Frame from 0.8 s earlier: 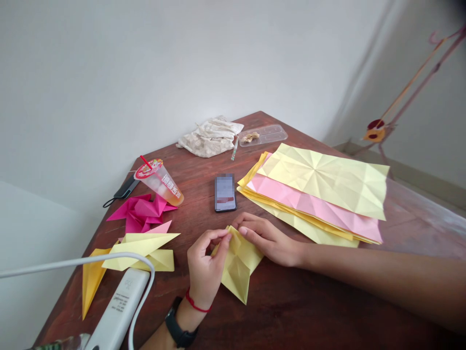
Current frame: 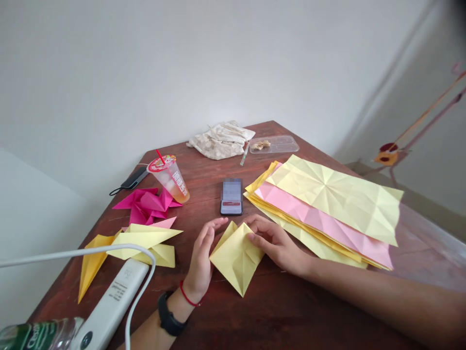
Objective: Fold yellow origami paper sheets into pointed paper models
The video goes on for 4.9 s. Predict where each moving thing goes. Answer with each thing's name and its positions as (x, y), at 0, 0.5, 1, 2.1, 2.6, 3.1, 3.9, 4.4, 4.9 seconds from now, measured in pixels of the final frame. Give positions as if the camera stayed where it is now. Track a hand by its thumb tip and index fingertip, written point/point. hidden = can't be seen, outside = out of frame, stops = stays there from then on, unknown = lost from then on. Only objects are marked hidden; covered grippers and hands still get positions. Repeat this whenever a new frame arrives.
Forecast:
pale yellow folded origami square: (238, 256) (263, 246) (259, 255) (243, 251) (249, 257) (258, 268) (235, 231) stops
left hand: (212, 228)/(222, 222) (237, 254)/(234, 228) (243, 263)/(241, 238) (236, 246)/(231, 233) (241, 256)/(235, 235) (246, 263)/(237, 257) (229, 246)/(218, 228) (243, 255)/(247, 250) (237, 249)/(242, 255)
right hand: (249, 233)/(250, 244) (251, 219)/(250, 230) (247, 227)/(255, 235) (249, 242)/(254, 233) (244, 247)/(244, 233) (247, 238)/(243, 238) (246, 233)/(241, 226) (245, 233)/(238, 228) (246, 230)/(243, 225)

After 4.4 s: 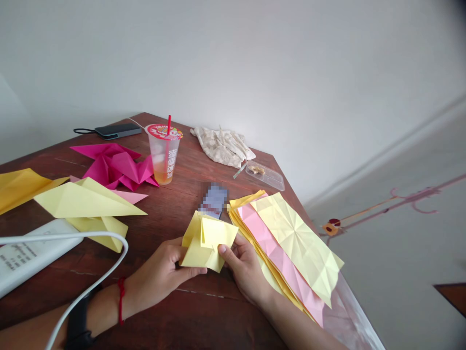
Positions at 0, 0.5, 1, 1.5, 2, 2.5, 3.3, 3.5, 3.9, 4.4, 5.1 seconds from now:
pale yellow folded origami square: (208, 242) (209, 243) (208, 246) (204, 249) (205, 256) (209, 268) (212, 261) (211, 263) (208, 253) (199, 272) (197, 271)
left hand: (208, 268)/(213, 264) (207, 260)/(206, 267) (201, 250)/(196, 232) (195, 240)/(192, 228) (196, 246)/(207, 239) (198, 261)/(213, 245) (199, 264)/(211, 241) (198, 262)/(212, 250) (199, 250)/(206, 242) (201, 253)/(204, 247) (196, 263)/(201, 248)
right hand: (220, 246)/(213, 236) (223, 242)/(218, 236) (221, 246)/(226, 227) (215, 251)/(220, 230) (219, 249)/(219, 232) (219, 251)/(213, 241) (223, 248)/(216, 239) (220, 250)/(212, 243) (215, 256)/(208, 247) (212, 260)/(204, 256) (216, 259)/(221, 251)

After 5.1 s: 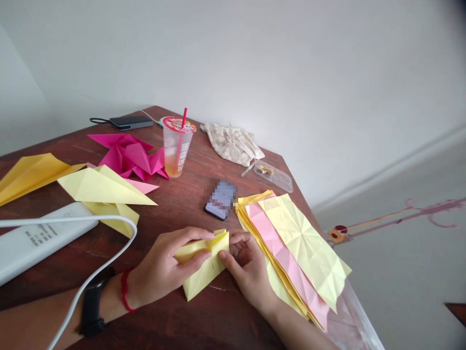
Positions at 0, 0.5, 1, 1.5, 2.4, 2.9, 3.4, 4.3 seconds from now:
pale yellow folded origami square: (206, 263) (221, 268) (218, 264) (223, 259) (220, 236) (217, 243) (212, 263) (194, 283)
left hand: (206, 255)/(211, 241) (206, 282)/(236, 278) (213, 279)/(231, 277) (209, 273)/(226, 278) (207, 241)/(204, 232) (200, 227)/(198, 225) (205, 229)/(205, 231) (204, 246)/(207, 246)
right hand: (225, 253)/(230, 246) (228, 255)/(231, 249) (225, 258)/(229, 252) (224, 257)/(230, 250) (243, 241)/(238, 247) (241, 238)/(239, 253) unknown

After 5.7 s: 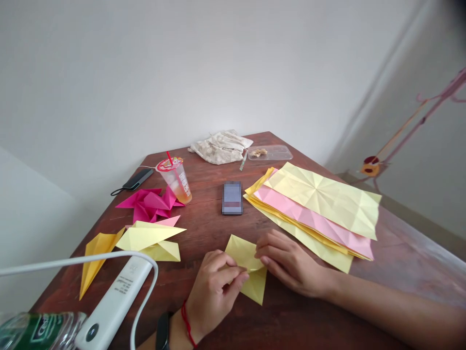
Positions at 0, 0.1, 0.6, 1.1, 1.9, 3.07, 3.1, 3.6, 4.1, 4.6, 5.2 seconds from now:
pale yellow folded origami square: (247, 269) (247, 270) (244, 267) (242, 266) (243, 258) (248, 260) (249, 260) (248, 262) (249, 263) (248, 262) (248, 258)
left hand: (245, 275)/(248, 280) (243, 271)/(244, 280) (232, 261)/(231, 256) (227, 256)/(226, 249) (230, 256)/(228, 248) (235, 269)/(247, 257) (240, 275)/(250, 259) (240, 275)/(246, 256) (251, 287)/(249, 251) (253, 288)/(253, 254) (259, 293)/(252, 247)
right hand: (263, 260)/(258, 263) (261, 271)/(254, 269) (256, 257)/(247, 252) (255, 251)/(242, 250) (258, 248)/(244, 245) (259, 247)/(245, 242) stops

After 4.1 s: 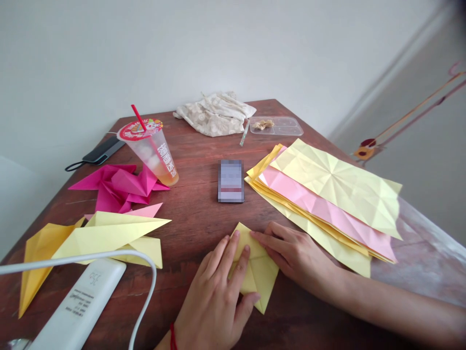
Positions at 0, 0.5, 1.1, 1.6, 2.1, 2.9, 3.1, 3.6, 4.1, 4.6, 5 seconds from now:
left hand: (254, 295)/(253, 250) (256, 297)/(258, 255) (265, 305)/(257, 248) (265, 308)/(257, 249) (261, 303)/(255, 248) (234, 289)/(240, 257) (220, 275)/(227, 261) (217, 273)/(220, 275) (214, 269)/(224, 265) (217, 273)/(227, 258) (218, 271)/(227, 260)
right hand: (266, 245)/(250, 239) (266, 244)/(251, 239) (268, 244)/(250, 236) (277, 257)/(259, 253) (264, 249)/(254, 251) (264, 252)/(256, 254) (264, 252)/(256, 256) (261, 254)/(253, 256) (259, 253)/(253, 256) (259, 256)/(254, 260) (263, 258)/(255, 263)

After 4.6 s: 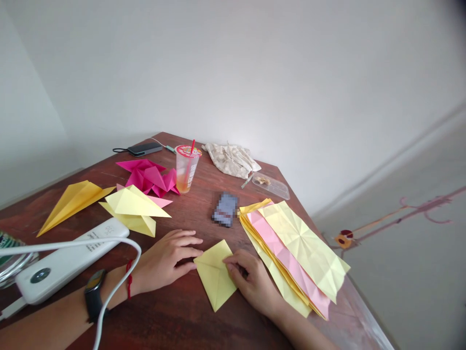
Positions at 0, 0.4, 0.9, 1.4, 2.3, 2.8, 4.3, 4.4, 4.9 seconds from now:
pale yellow folded origami square: (217, 272) (218, 271) (221, 273) (222, 271) (222, 273) (219, 273) (221, 273) (222, 273) (223, 257)
left hand: (195, 265)/(207, 257) (197, 263)/(206, 259) (199, 267)/(207, 265) (203, 274)/(212, 264) (203, 276)/(212, 263) (200, 278)/(211, 264) (192, 266)/(216, 262) (193, 266)/(217, 265) (198, 256)/(209, 251)
right hand: (229, 266)/(224, 269) (231, 269)/(224, 270) (233, 272)/(225, 273) (234, 273)/(225, 275) (234, 276)/(226, 276) (233, 277)/(225, 277) (232, 277)/(225, 277) (233, 277)/(225, 276) (245, 276)/(238, 250)

